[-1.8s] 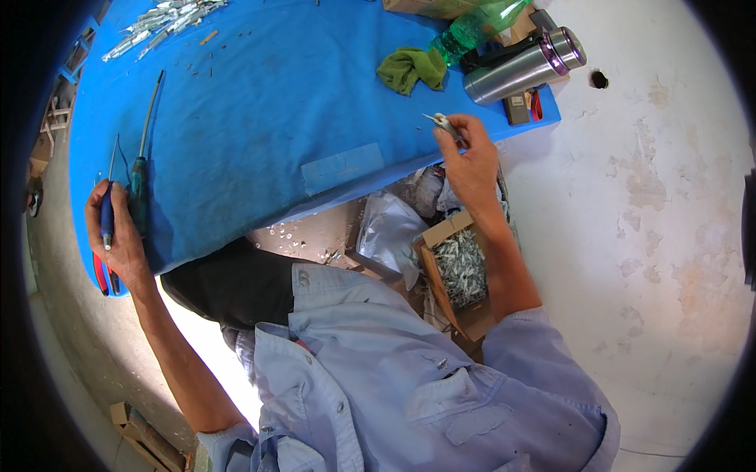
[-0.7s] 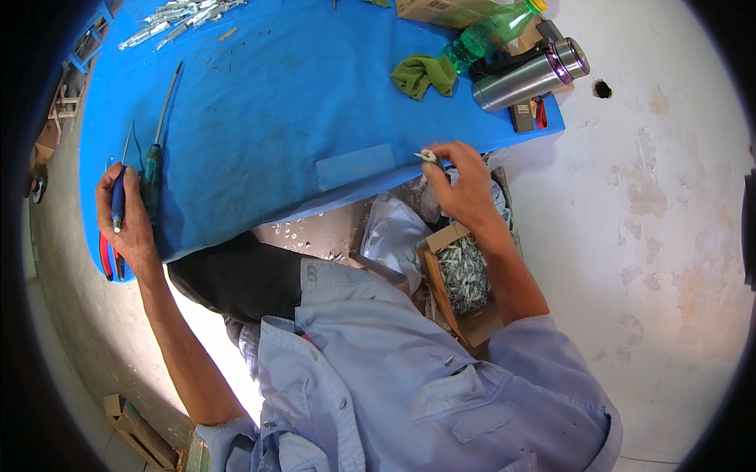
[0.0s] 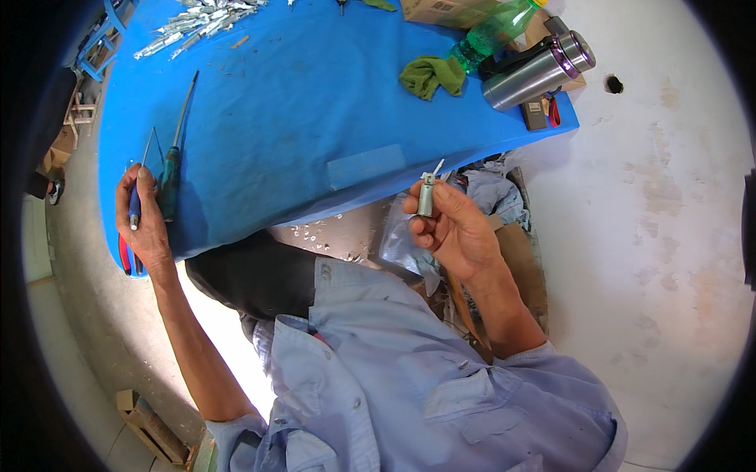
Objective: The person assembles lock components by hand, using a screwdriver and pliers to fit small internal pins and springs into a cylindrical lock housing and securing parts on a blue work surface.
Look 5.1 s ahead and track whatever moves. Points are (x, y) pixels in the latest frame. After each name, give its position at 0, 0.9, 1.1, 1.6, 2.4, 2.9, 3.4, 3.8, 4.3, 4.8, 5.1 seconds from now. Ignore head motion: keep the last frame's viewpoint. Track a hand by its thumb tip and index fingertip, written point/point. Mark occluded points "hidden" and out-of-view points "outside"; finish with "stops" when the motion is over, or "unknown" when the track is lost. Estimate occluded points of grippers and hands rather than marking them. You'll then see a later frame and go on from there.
blue-handled screwdriver: (138, 181) (294, 304) (298, 299) (297, 299) (302, 302) (324, 296) (333, 288) (331, 287) (304, 290) (317, 291) (324, 289)
metal lock cylinder: (426, 195) (371, 214) (367, 222) (360, 224) (354, 229) (352, 219) (348, 213) (347, 214) stops
left hand: (142, 171)/(139, 167) (293, 320)/(286, 294) (299, 316)/(290, 289) (298, 317)/(290, 292) (305, 315)/(299, 296) (328, 308)/(324, 296) (339, 301)/(337, 285) (336, 300)/(334, 285) (308, 302)/(304, 284) (319, 301)/(316, 288) (329, 301)/(326, 288)
right hand: (440, 186)/(418, 186) (380, 203)/(364, 203) (374, 212)/(359, 210) (368, 214)/(352, 213) (362, 218)/(348, 224) (362, 209)/(346, 213) (356, 204)/(342, 208) (354, 204)/(340, 208) (351, 211)/(339, 213) stops

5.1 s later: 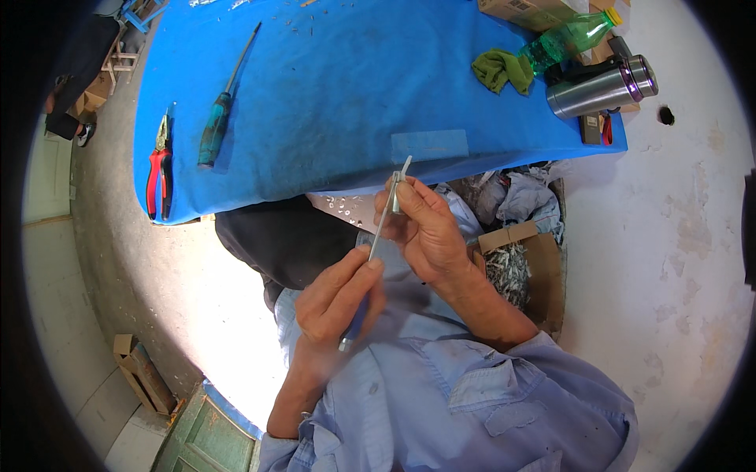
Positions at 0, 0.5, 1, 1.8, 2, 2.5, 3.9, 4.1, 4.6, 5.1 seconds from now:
blue-handled screwdriver: (369, 264) (383, 251) (368, 244) (359, 247) (356, 251) (360, 250) (391, 243) stops
metal lock cylinder: (397, 192) (406, 183) (409, 179) (402, 182) (395, 185) (395, 183) (441, 205) (439, 203) (433, 203) (431, 202)
left hand: (369, 277)/(372, 263) (412, 312)/(385, 249) (367, 284)/(352, 249) (354, 275)/(348, 249) (363, 269)/(355, 254) (363, 262)/(360, 252) (395, 254)/(389, 252) stops
right hand: (405, 185)/(389, 187) (411, 175)/(397, 176) (415, 172)/(400, 174) (412, 175)/(396, 173) (405, 177)/(390, 177) (403, 175)/(388, 175) (446, 200)/(435, 199) (447, 197)/(437, 197) (441, 197)/(430, 196) (439, 196)/(427, 197)

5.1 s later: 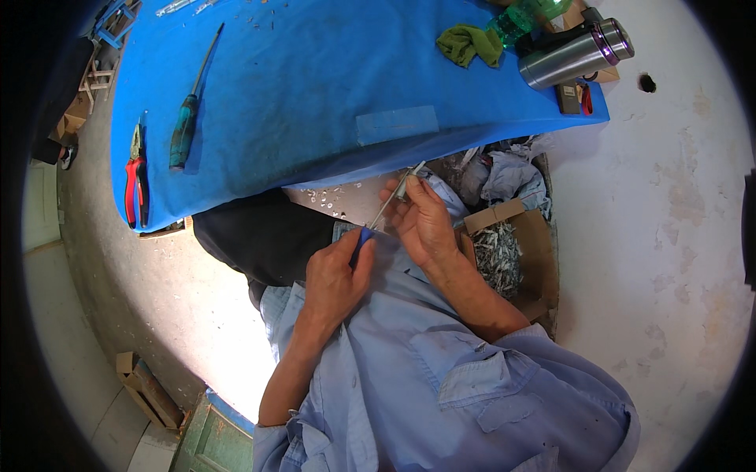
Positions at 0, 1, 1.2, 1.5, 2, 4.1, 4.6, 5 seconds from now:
blue-handled screwdriver: (367, 231) (365, 234) (364, 234) (363, 232) (363, 226) (250, 106) stops
metal lock cylinder: (406, 184) (406, 184) (404, 184) (403, 184) (408, 187) (382, 176) (369, 183) (365, 186)
left hand: (371, 244)/(365, 241) (368, 246)/(362, 246) (367, 245)/(362, 245) (368, 245)/(362, 242) (368, 238)/(364, 235) (256, 160)/(244, 144) (349, 197)/(331, 171) (343, 193)/(328, 169)
right hand: (414, 177)/(402, 179) (413, 178)/(401, 179) (412, 178)/(400, 180) (411, 177)/(398, 179) (411, 184)/(396, 184) (366, 189)/(383, 162) (359, 191)/(368, 162) (355, 194)/(362, 167)

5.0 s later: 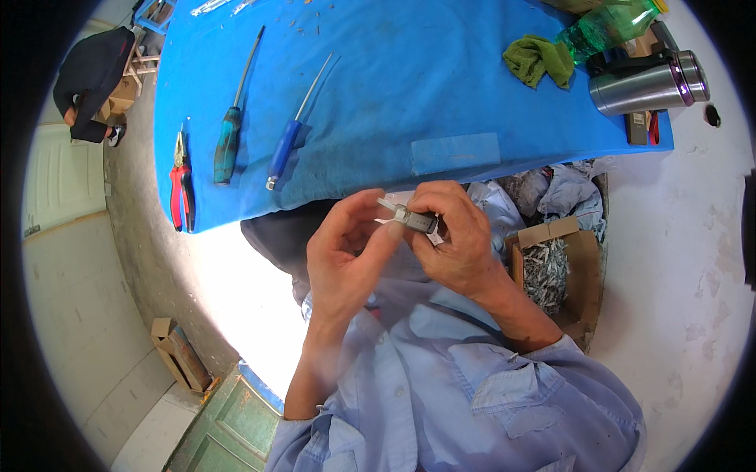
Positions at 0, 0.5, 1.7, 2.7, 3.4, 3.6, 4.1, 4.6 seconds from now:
metal lock cylinder: (417, 219) (401, 223) (401, 215) (360, 230) (349, 238) (346, 239) (348, 243) (347, 247)
red-handled pliers: (181, 181) (181, 181) (184, 173) (272, 278) (309, 282) (311, 280) stops
left hand: (394, 225)/(379, 196) (373, 216)/(374, 214) (202, 197)/(177, 195) (308, 318)/(310, 265) (317, 301)/(289, 265) (316, 301)/(285, 263) (315, 300)/(292, 265) (315, 301)/(295, 270)
right hand: (406, 224)/(414, 202) (393, 239)/(389, 211) (402, 223)/(394, 206) (358, 241)/(351, 215) (350, 250)/(343, 220) (348, 252)/(342, 223) (346, 257)/(342, 229) (346, 261)/(340, 233)

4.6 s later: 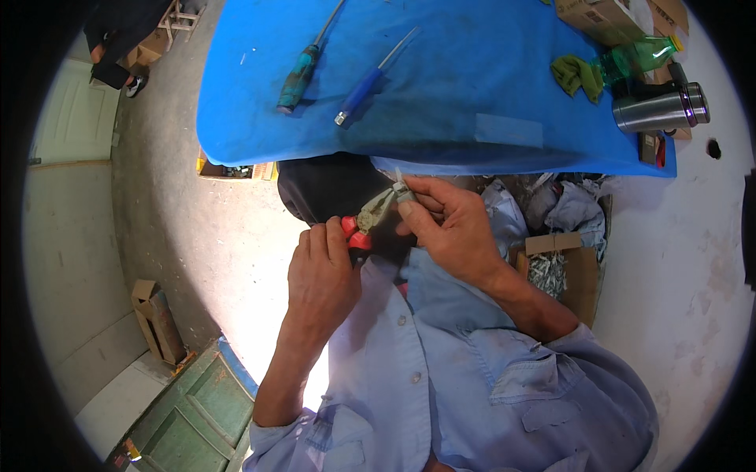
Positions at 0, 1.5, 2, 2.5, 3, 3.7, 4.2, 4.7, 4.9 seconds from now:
metal lock cylinder: (404, 195) (426, 197) (424, 192) (429, 194) (461, 195) (449, 199) stops
red-handled pliers: (358, 231) (373, 237) (377, 238) (384, 236) (400, 235) stops
left hand: (344, 258)/(335, 217) (376, 263)/(364, 225) (382, 263)/(367, 223) (395, 262)/(377, 221) (409, 265)/(397, 225) (413, 259)/(402, 223) (410, 261)/(400, 222) stops
right hand: (403, 206)/(397, 182) (430, 199)/(418, 182) (437, 193)/(417, 184) (439, 199)/(426, 193) (460, 195)/(454, 185) (453, 200)/(446, 190) (447, 202)/(442, 192) stops

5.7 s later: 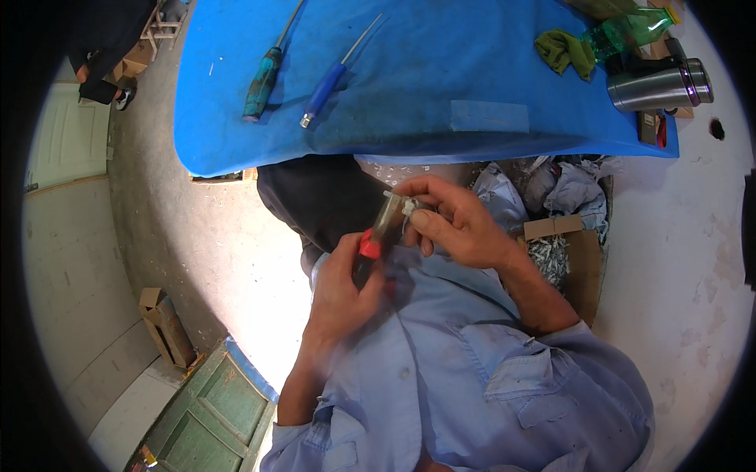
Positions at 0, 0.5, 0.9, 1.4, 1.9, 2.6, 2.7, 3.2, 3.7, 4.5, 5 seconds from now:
metal lock cylinder: (410, 206) (404, 206) (400, 199) (399, 196) (401, 196) (395, 193) (393, 191) (394, 195) (399, 196) (403, 187) (392, 197)
left hand: (375, 264)/(374, 245) (366, 263)/(365, 243) (381, 259)/(378, 250) (391, 262)/(390, 254) (401, 266)/(407, 258) (393, 270)/(407, 260) (392, 269)/(407, 259) (387, 268)/(388, 247) (381, 272)/(369, 240) (375, 260)/(360, 228) (375, 258)/(360, 229)
right hand: (414, 216)/(400, 204) (404, 224)/(405, 206) (404, 213)/(412, 195) (401, 207)/(407, 188) (401, 204)/(404, 184) (389, 202)/(393, 180) (388, 200)/(391, 178) (387, 208)/(387, 187) (394, 209)/(391, 194) (414, 183)/(386, 187) (401, 201)/(380, 187)

